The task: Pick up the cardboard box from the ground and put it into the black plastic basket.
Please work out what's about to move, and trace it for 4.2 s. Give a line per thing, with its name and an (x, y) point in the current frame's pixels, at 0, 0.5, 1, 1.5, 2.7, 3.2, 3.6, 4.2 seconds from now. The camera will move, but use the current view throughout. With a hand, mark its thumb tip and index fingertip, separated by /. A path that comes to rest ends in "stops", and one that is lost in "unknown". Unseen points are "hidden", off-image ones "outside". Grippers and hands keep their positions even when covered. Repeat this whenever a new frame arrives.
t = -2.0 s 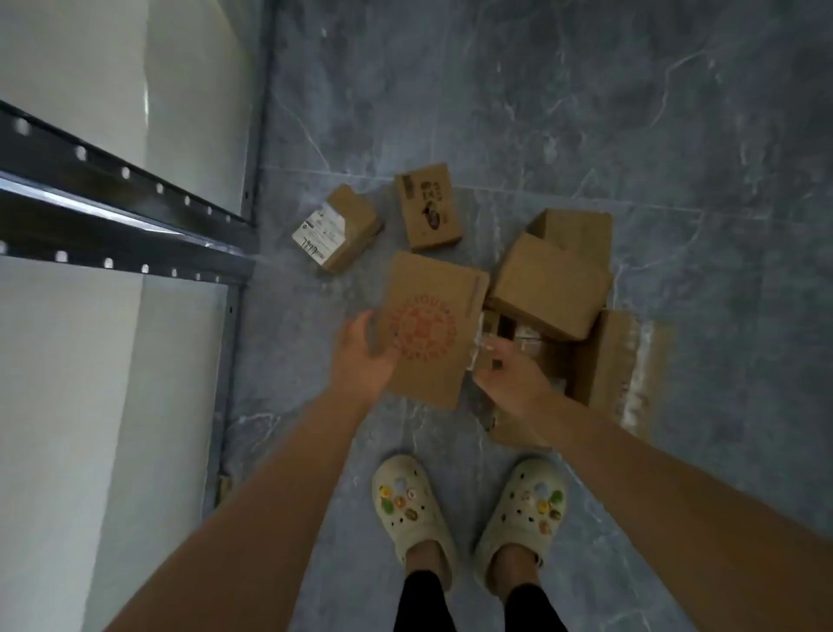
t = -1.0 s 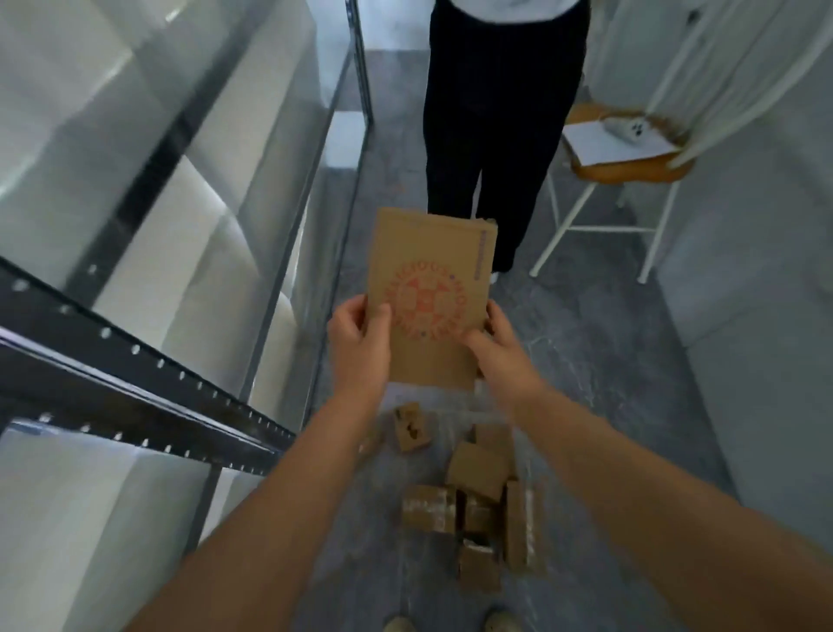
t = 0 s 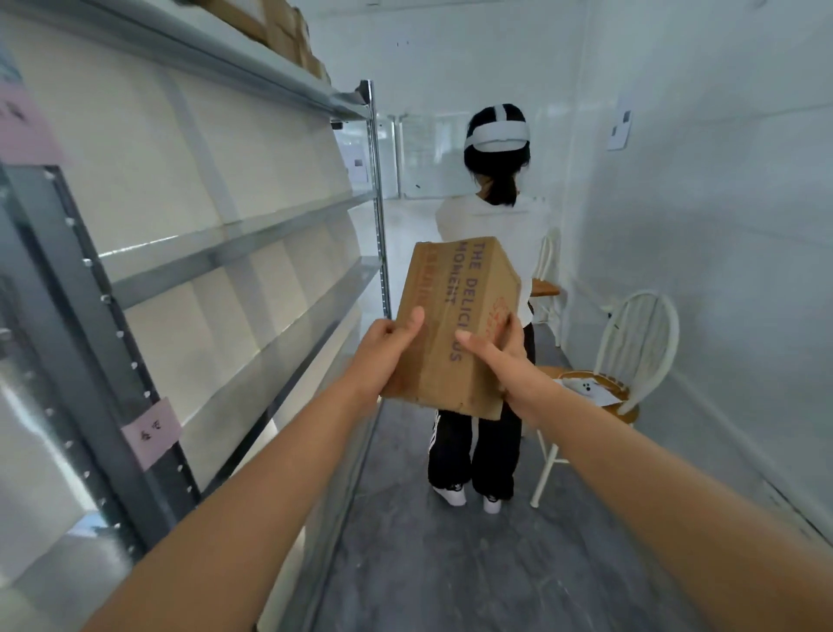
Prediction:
cardboard box with red round logo and colored tape: (453, 326) (449, 310) (432, 311) (418, 334) (341, 413) (149, 467) hidden hidden
left hand: (421, 308)/(423, 328) (393, 316)/(415, 320) (372, 310)/(402, 305) (357, 331)/(359, 311) (231, 316)/(283, 326) outside/(57, 444) unknown
right hand: (451, 333)/(498, 306) (501, 306)/(465, 314) (504, 317)/(502, 289) (448, 325)/(491, 316) (374, 355)/(355, 363) (232, 383)/(188, 394) unknown

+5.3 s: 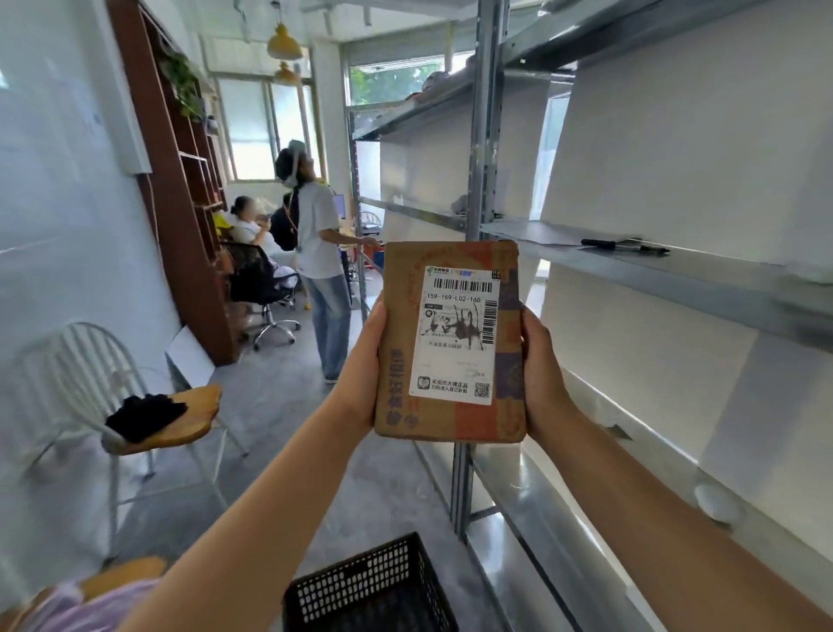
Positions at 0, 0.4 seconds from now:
cardboard box with red round logo and colored tape: (450, 340) (385, 333)
left hand: (386, 307)/(428, 315) (327, 310)/(373, 317)
right hand: (513, 308)/(478, 314) (430, 305)/(403, 314)

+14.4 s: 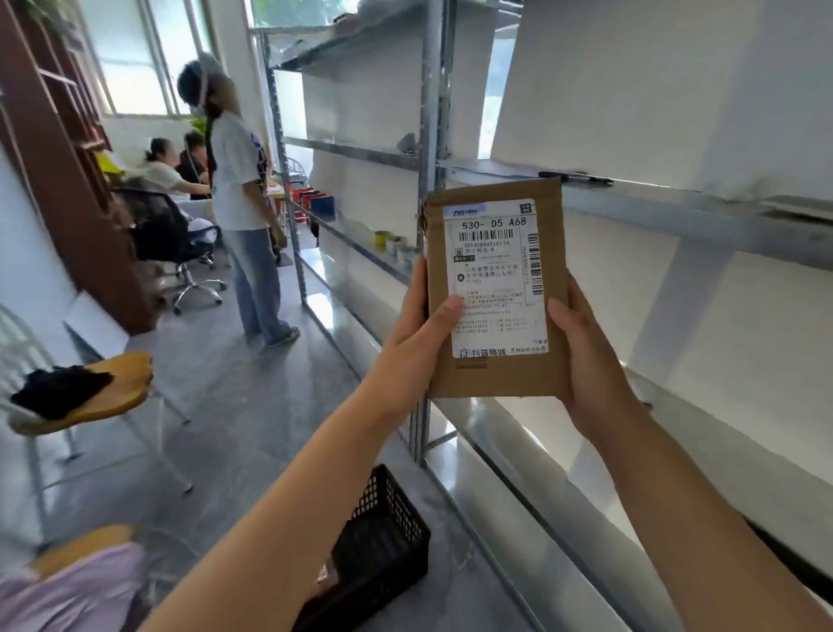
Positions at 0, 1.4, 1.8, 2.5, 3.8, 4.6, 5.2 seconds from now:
flat cardboard box with torn corner: (496, 289) (322, 383) (342, 499) (344, 539) (325, 368) hidden hidden
left hand: (457, 303)/(433, 252) (312, 396)/(298, 393) (338, 497)/(327, 500) (340, 544)/(321, 544) (321, 304)/(324, 297) (386, 221)/(395, 214) (675, 316)/(706, 314)
right hand: (544, 295)/(537, 256) (335, 394)/(338, 382) (351, 502)/(356, 486) (352, 542)/(355, 526) (362, 292)/(352, 286) (420, 226)/(411, 217) (818, 376)/(788, 338)

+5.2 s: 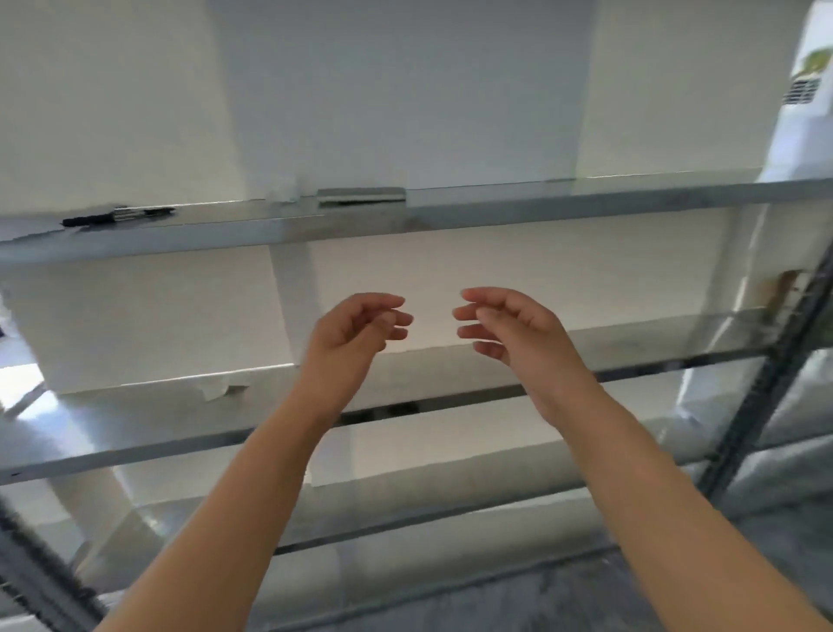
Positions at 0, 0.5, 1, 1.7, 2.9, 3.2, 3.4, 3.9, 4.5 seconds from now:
left hand: (384, 314)/(407, 301) (809, 332)/outside outside outside outside outside outside outside outside
right hand: (479, 305)/(459, 292) outside outside outside outside outside outside outside outside

